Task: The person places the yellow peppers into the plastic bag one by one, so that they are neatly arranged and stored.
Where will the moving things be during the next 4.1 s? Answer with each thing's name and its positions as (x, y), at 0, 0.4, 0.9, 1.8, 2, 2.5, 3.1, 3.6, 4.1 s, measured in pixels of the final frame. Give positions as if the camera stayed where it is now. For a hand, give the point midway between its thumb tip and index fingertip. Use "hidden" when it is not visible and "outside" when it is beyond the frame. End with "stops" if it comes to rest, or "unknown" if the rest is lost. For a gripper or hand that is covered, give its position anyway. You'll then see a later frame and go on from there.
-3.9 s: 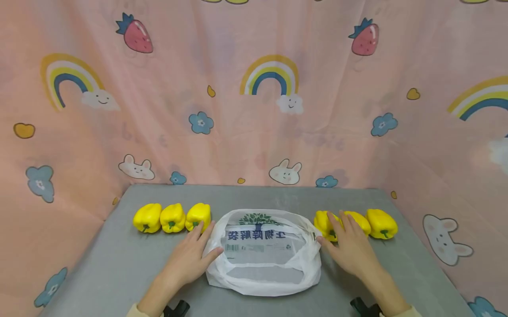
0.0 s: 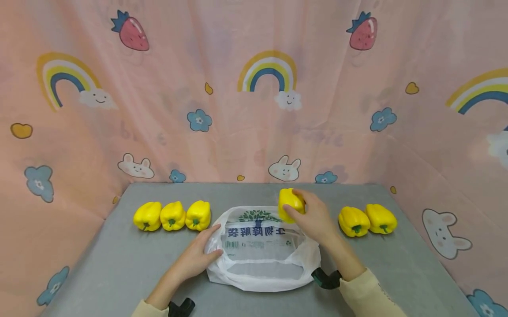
yellow bell pepper: (291, 205) (278, 208) (262, 216) (244, 224) stops
right hand: (296, 198) (282, 200) (266, 208) (249, 216) (245, 217) (250, 217) (263, 220) (284, 218) (310, 210)

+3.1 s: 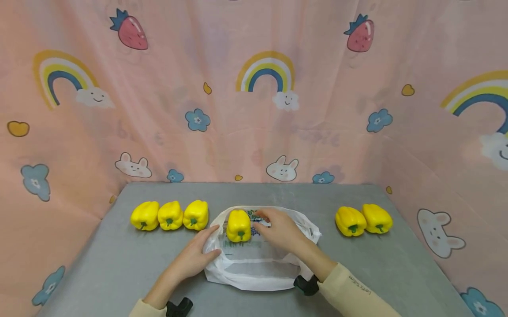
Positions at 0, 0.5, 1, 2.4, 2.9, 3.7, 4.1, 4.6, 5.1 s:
yellow bell pepper: (350, 221) (350, 221) (350, 221) (349, 221) (349, 221) (347, 222) (345, 221) (342, 221) (331, 215)
right hand: (261, 220) (281, 217) (308, 209) (355, 210) (355, 213) (352, 214) (346, 214) (342, 214) (333, 206)

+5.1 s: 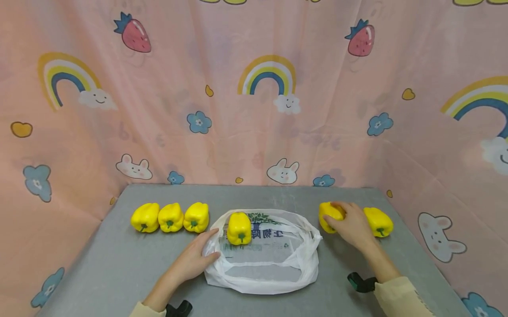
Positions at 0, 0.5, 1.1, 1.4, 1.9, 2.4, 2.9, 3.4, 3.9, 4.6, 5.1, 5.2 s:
yellow bell pepper: (332, 217) (318, 211) (297, 212) (288, 214) (275, 221) (266, 225) (262, 227) stops
right hand: (334, 209) (323, 203) (302, 204) (293, 206) (280, 212) (270, 216) (266, 217) (266, 220) (277, 216) (307, 204) (332, 201) (337, 201)

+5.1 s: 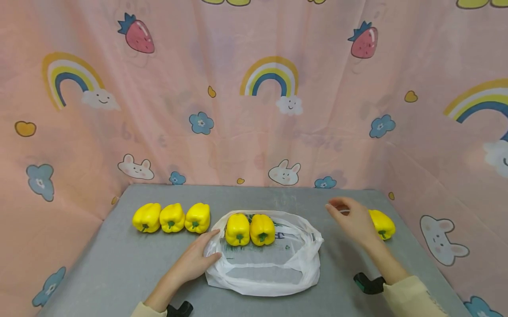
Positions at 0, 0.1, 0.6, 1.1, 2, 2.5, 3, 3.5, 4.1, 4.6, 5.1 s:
yellow bell pepper: (381, 225) (381, 225) (381, 225) (381, 225) (378, 225) (376, 225) (362, 221) (347, 219) (330, 216) (319, 214) (305, 217)
right hand: (334, 203) (339, 203) (362, 203) (379, 206) (382, 217) (380, 216) (368, 213) (352, 212) (337, 209) (326, 207) (311, 211)

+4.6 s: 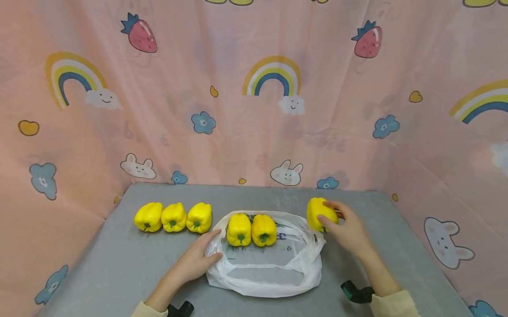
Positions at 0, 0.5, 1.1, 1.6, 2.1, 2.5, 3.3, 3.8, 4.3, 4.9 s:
yellow bell pepper: (321, 215) (306, 218) (301, 214) (293, 221) (290, 229) stops
right hand: (328, 208) (313, 211) (306, 210) (298, 216) (293, 222) (292, 221) (311, 225) (312, 235) stops

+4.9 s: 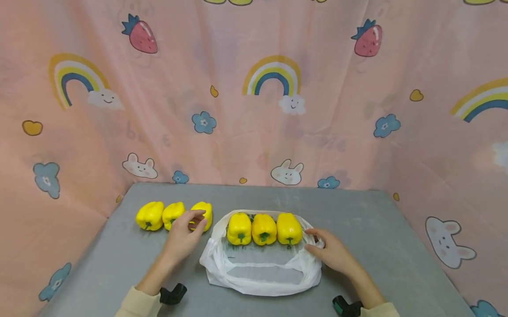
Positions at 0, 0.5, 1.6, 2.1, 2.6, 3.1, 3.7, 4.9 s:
yellow bell pepper: (201, 216) (201, 216) (204, 217) (207, 218) (208, 217) (207, 210) (213, 205) (248, 225)
left hand: (214, 217) (209, 206) (216, 207) (221, 209) (222, 208) (220, 201) (224, 196) (261, 216)

